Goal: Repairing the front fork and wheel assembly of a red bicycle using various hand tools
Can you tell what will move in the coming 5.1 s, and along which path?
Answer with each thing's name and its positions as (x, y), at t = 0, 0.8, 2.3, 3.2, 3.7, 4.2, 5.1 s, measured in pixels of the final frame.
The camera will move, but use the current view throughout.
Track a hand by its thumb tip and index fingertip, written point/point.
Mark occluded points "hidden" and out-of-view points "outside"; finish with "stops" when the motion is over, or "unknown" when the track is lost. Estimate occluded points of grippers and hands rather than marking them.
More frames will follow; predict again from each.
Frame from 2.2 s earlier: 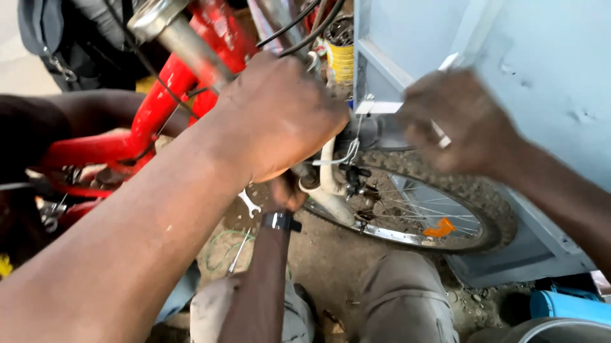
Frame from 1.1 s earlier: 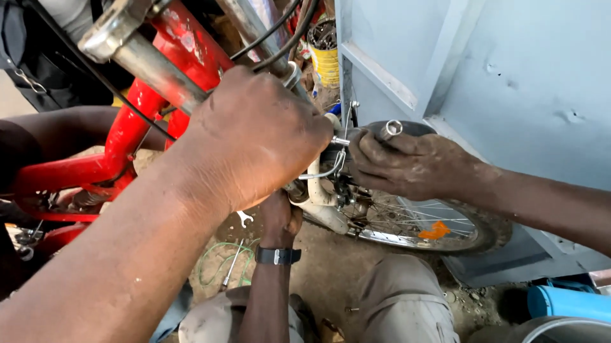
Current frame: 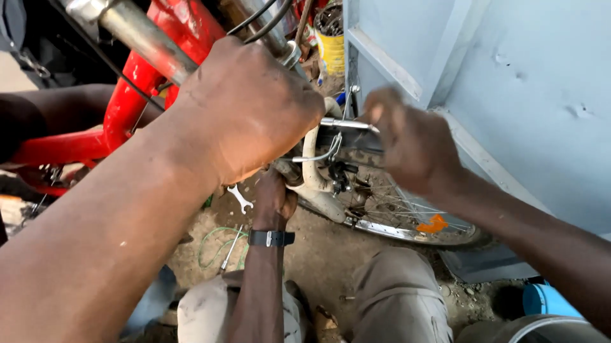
Y-shaped socket wrench: (370, 127) (372, 112) (377, 122) (380, 124) (374, 123) (389, 124) (378, 117)
left hand: (274, 122)/(280, 117) (279, 123)/(282, 132) (287, 97)/(297, 108) (252, 59)/(255, 59) (246, 29)/(240, 18) (271, 118)/(283, 114) (272, 85)/(285, 87)
right hand: (377, 113)/(369, 116) (368, 137)/(367, 109) (364, 162)/(348, 147) (370, 166)/(351, 145) (368, 126)/(371, 113) (374, 168)/(368, 134) (368, 133)/(351, 137)

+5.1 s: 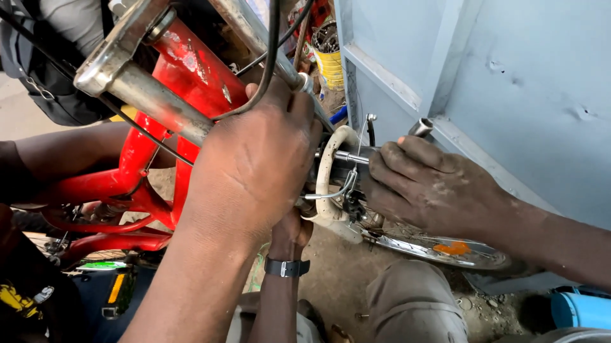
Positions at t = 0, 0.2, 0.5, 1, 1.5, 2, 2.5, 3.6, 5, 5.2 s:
Y-shaped socket wrench: (393, 154) (394, 157) (390, 155) (393, 158) (407, 154) (401, 159) (403, 158) (403, 161) (402, 158) (397, 162)
left hand: (286, 133)/(299, 133) (287, 135)/(301, 127) (297, 137)/(306, 136) (295, 132)/(301, 131) (299, 133)/(309, 137) (305, 135)/(312, 125) (306, 138)/(311, 142) (310, 138)/(313, 141) (301, 138)/(313, 135) (306, 138)/(315, 134)
right hand: (384, 170)/(367, 176) (401, 173)/(367, 185) (394, 184)/(365, 185) (388, 144)/(393, 141) (390, 190)/(385, 176) (399, 178)/(378, 179) (386, 184)/(377, 177) (398, 131)/(401, 128) (393, 196)/(369, 177) (410, 155)/(390, 146)

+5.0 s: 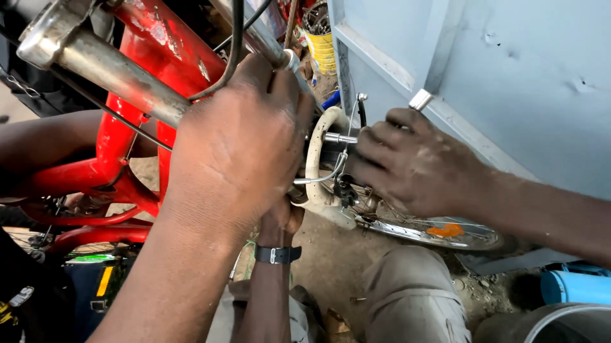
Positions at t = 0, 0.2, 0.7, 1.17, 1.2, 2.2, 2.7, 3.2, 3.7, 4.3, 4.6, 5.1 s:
Y-shaped socket wrench: (385, 136) (380, 140) (388, 134) (379, 136) (379, 135) (386, 137) (385, 132) (379, 135) (388, 128) (379, 145) (384, 140) (399, 142)
left hand: (274, 115)/(287, 111) (279, 114)/(288, 110) (283, 114)/(289, 117) (283, 117)/(291, 115) (283, 118)/(290, 116) (284, 118)/(289, 120) (282, 116)/(289, 118) (285, 117)/(292, 119) (286, 116)/(295, 120) (285, 117)/(297, 117) (285, 117)/(294, 117) (283, 122)/(292, 118)
right hand: (376, 177)/(351, 158) (392, 133)/(372, 123) (378, 177)/(358, 160) (396, 165)/(360, 175) (389, 166)/(357, 174) (374, 173)/(356, 162) (365, 181)/(352, 162) (406, 166)/(352, 182) (376, 169)/(355, 155) (378, 81)/(373, 113) (379, 95)/(370, 130) (380, 163)/(381, 155)

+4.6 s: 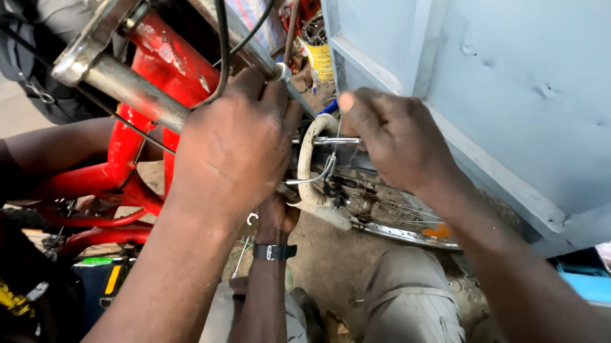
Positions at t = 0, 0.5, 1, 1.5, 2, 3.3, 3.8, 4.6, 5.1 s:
Y-shaped socket wrench: (361, 141) (376, 143) (369, 136) (367, 141) (360, 141) (359, 142) (365, 135) (363, 145) (365, 111)
right hand: (352, 102)/(351, 133) (360, 162)/(361, 155) (358, 176)/(348, 166) (359, 183)/(341, 160) (350, 138)/(346, 136) (379, 167)/(330, 173) (349, 186)/(337, 158) (377, 146)/(363, 142) (370, 120)/(354, 129)

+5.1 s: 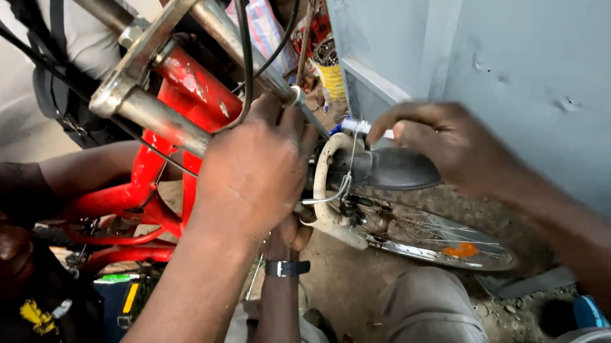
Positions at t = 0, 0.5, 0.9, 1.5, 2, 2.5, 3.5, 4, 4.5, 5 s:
Y-shaped socket wrench: (382, 131) (385, 160) (371, 164) (371, 156) (379, 149) (382, 162) (373, 162) (370, 168) (389, 167) (380, 170)
right hand: (387, 140)/(371, 149) (375, 206)/(349, 172) (386, 186)/(337, 188) (393, 186)/(333, 184) (381, 210)/(340, 178) (378, 208)/(342, 179) (398, 123)/(377, 138) (381, 165)/(365, 174) (383, 191)/(372, 179) (375, 184)/(365, 188)

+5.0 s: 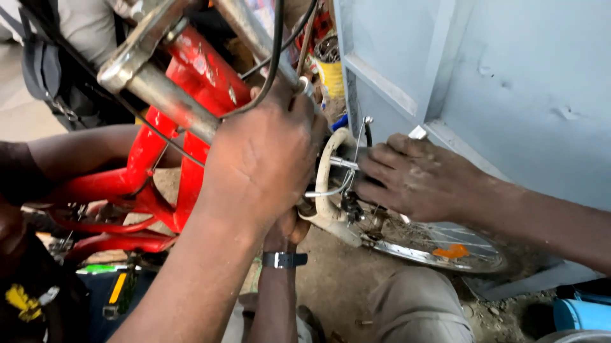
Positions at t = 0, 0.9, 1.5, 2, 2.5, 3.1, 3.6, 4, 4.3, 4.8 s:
Y-shaped socket wrench: (386, 164) (382, 151) (382, 151) (385, 149) (380, 146) (387, 151) (384, 148) (386, 150) (388, 153) (390, 154)
right hand: (380, 177)/(370, 180) (393, 209)/(357, 181) (391, 210)/(365, 183) (375, 207)/(356, 171) (386, 203)/(363, 181) (390, 205)/(373, 169) (397, 206)/(368, 178) (392, 210)/(355, 186) (393, 201)/(370, 177) (385, 202)/(360, 176)

